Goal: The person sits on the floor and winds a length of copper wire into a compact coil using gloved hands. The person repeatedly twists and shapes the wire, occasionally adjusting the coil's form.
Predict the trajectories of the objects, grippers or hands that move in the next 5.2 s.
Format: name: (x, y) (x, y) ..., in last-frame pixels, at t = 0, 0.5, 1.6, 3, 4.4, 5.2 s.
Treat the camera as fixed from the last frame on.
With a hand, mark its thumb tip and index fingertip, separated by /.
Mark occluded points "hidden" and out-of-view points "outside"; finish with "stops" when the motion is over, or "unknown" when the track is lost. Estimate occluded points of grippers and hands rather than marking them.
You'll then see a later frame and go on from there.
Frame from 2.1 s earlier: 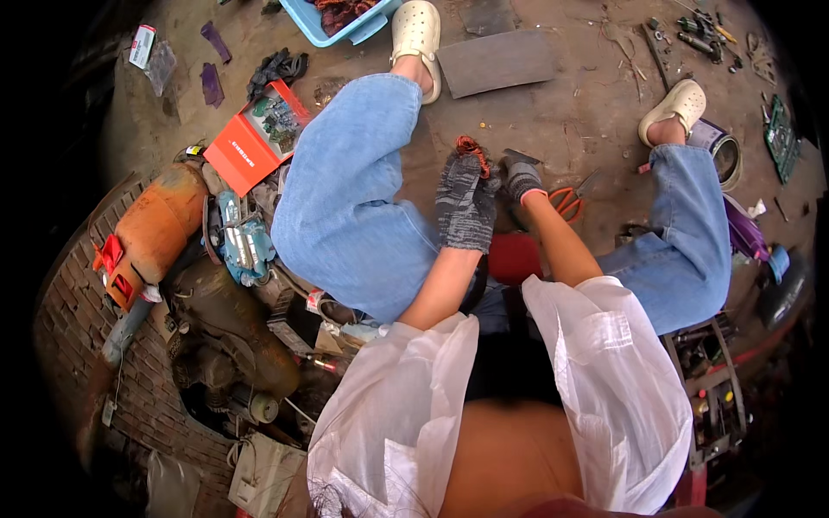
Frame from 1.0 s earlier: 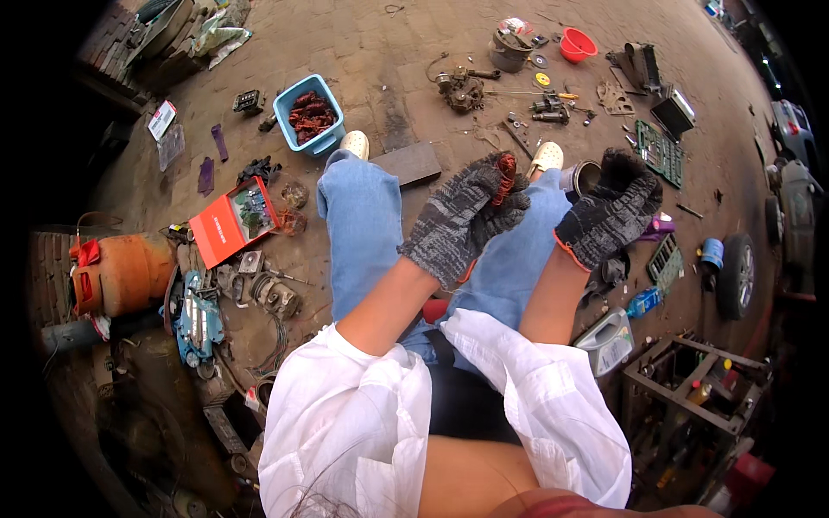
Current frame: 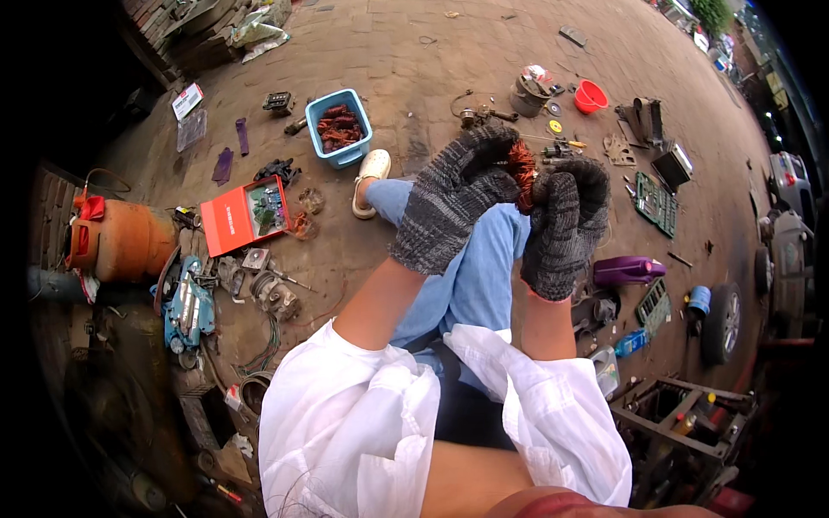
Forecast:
copper wire coil: (522, 168) (497, 157) (498, 172) (496, 170) (498, 169) (485, 166)
left hand: (501, 187)/(495, 132) (495, 187)/(499, 151) (499, 212)/(488, 144) (499, 214)/(487, 144) (501, 214)/(483, 145) (477, 183)/(492, 155)
right hand: (559, 182)/(564, 166) (553, 190)/(551, 175) (522, 205)/(525, 191) (515, 200)/(520, 185) (509, 195)/(512, 176) (560, 202)/(562, 168)

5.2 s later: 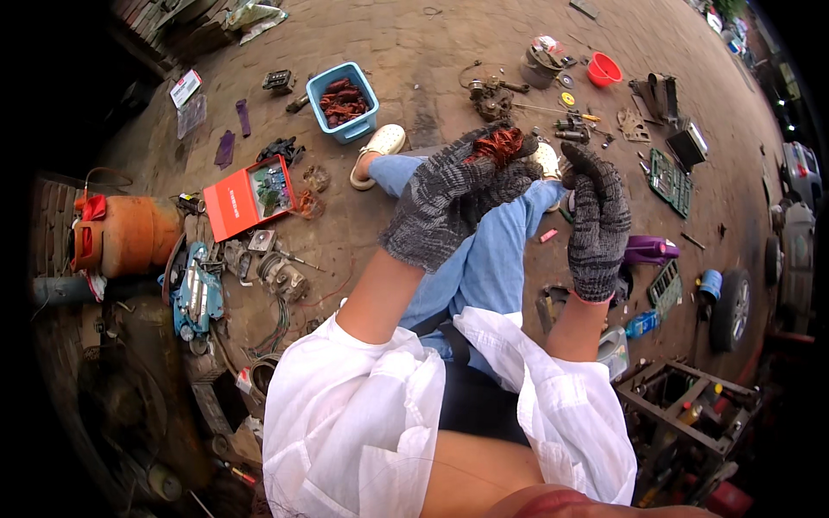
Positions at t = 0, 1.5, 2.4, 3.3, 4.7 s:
copper wire coil: (499, 145) (476, 149) (476, 157) (474, 150) hidden
left hand: (489, 164)/(506, 133) (485, 165)/(492, 137) (493, 181)/(481, 133) (494, 179)/(488, 138) (280, 240)/(270, 208)
right hand: (579, 184)/(582, 148) (524, 173)/(531, 161) (525, 169)/(533, 159) (531, 175)/(536, 164) (492, 182)/(485, 153)

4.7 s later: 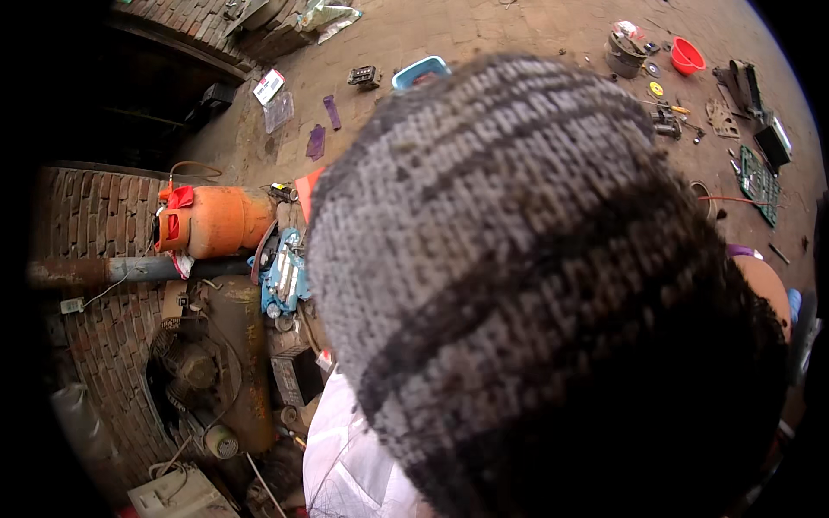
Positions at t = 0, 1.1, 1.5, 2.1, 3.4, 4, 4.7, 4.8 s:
copper wire coil: hidden (457, 188) (523, 158) (605, 209) (559, 165) (554, 147) (577, 185) (575, 178)
left hand: (359, 246)/(349, 216) (490, 208)/(489, 174) (538, 180)/(531, 150) (582, 215)/(589, 179) (583, 191)/(570, 150) (569, 152)/(558, 137) (572, 185)/(585, 176) (576, 179)/(584, 172)
right hand: (557, 192)/(547, 163) (502, 179)/(474, 151) (574, 189)/(567, 166) (615, 224)/(608, 207) (607, 190)/(597, 164) (595, 188)/(598, 149) (622, 156)/(620, 148) (614, 161)/(615, 146)

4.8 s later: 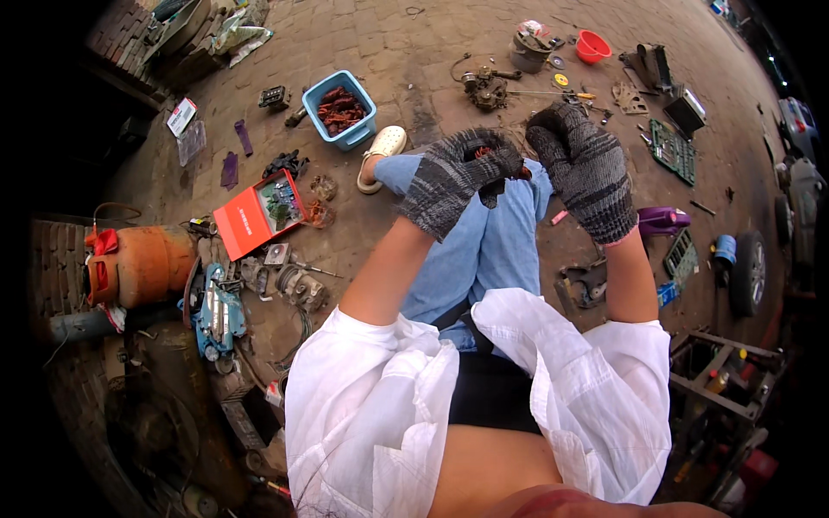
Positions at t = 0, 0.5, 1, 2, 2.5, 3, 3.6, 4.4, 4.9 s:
copper wire coil: (503, 161) (503, 152) (507, 137) (498, 144) (513, 155) (522, 161) (511, 143) (540, 148) (544, 172)
left hand: (504, 160)/(510, 155) (484, 152)/(490, 144) (496, 152)/(502, 134) (499, 155)/(494, 143) (481, 143)/(493, 139) (498, 173)/(508, 155) (497, 144)/(500, 137) (515, 179)/(525, 147) (526, 190)/(535, 175)
right hand: (538, 141)/(538, 128) (497, 189)/(493, 171) (515, 168)/(512, 149) (525, 169)/(523, 166) (536, 174)/(529, 176) (535, 164)/(527, 164) (524, 172)/(528, 165) (548, 174)/(558, 170) (551, 180)/(571, 168)

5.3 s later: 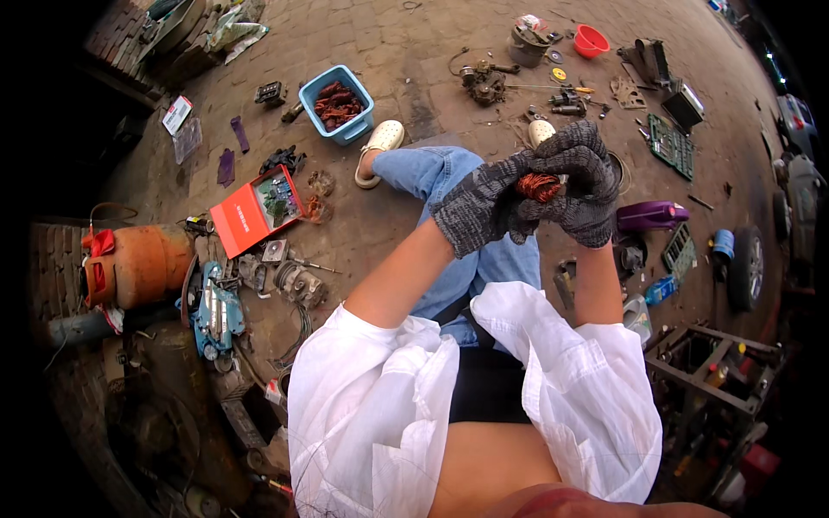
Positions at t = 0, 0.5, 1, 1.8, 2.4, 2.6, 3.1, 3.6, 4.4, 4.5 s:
copper wire coil: (539, 186) (528, 156) (522, 166) (449, 123) (382, 109) (384, 123) (382, 127) (401, 128) (335, 109) (331, 112)
left hand: (528, 165)/(547, 171) (497, 156)/(510, 144) (495, 172)/(505, 142) (429, 131)/(441, 118) (360, 109)/(375, 99) (367, 123)/(377, 116) (367, 126)/(374, 123) (386, 126)/(394, 121) (318, 108)/(331, 102) (316, 113)/(328, 107)
right hand: (531, 204)/(545, 163) (523, 171)/(533, 141) (533, 178)/(526, 153) (523, 152)/(527, 124) (482, 218)/(489, 214) (472, 207)/(478, 202) (465, 194)/(470, 193) (470, 158)/(470, 159) (432, 177)/(433, 169) (431, 178)/(432, 169)

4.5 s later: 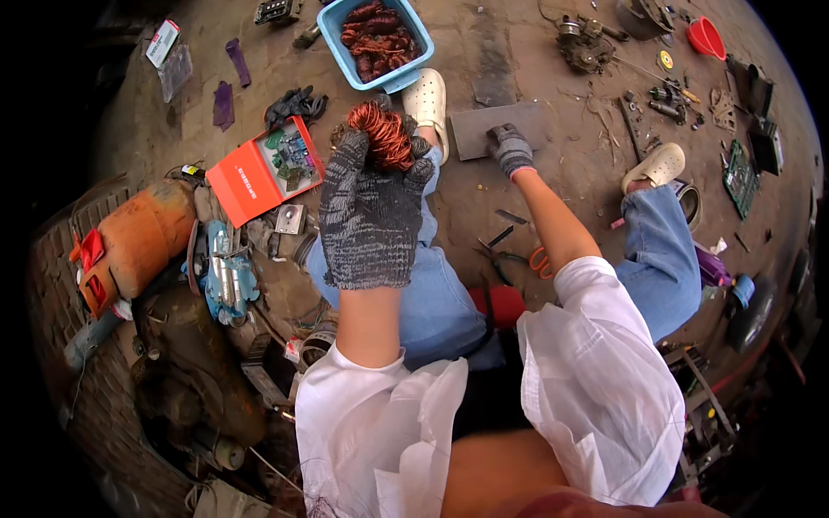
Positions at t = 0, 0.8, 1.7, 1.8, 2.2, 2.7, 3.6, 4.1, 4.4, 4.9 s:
copper wire coil: (381, 135) (495, 109) (618, 327) (616, 335) (602, 373) (603, 387) (602, 419) (610, 415) (609, 426) (612, 418)
left hand: (350, 142)/(373, 116) (471, 106)/(480, 88) (601, 350)/(620, 305) (589, 364)/(619, 320) (566, 393)/(607, 358) (561, 401)/(607, 373) (571, 412)/(598, 373) (574, 409)/(612, 411) (587, 430)/(617, 419) (585, 416)/(619, 413)
right hand: (490, 144)/(493, 132) (551, 122)/(551, 122) (623, 333)/(637, 292) (623, 337)/(637, 299) (623, 372)/(636, 344) (625, 397)/(641, 365) (639, 427)/(648, 447) (644, 413)/(652, 431) (638, 419)/(646, 438) (643, 416)/(654, 428)

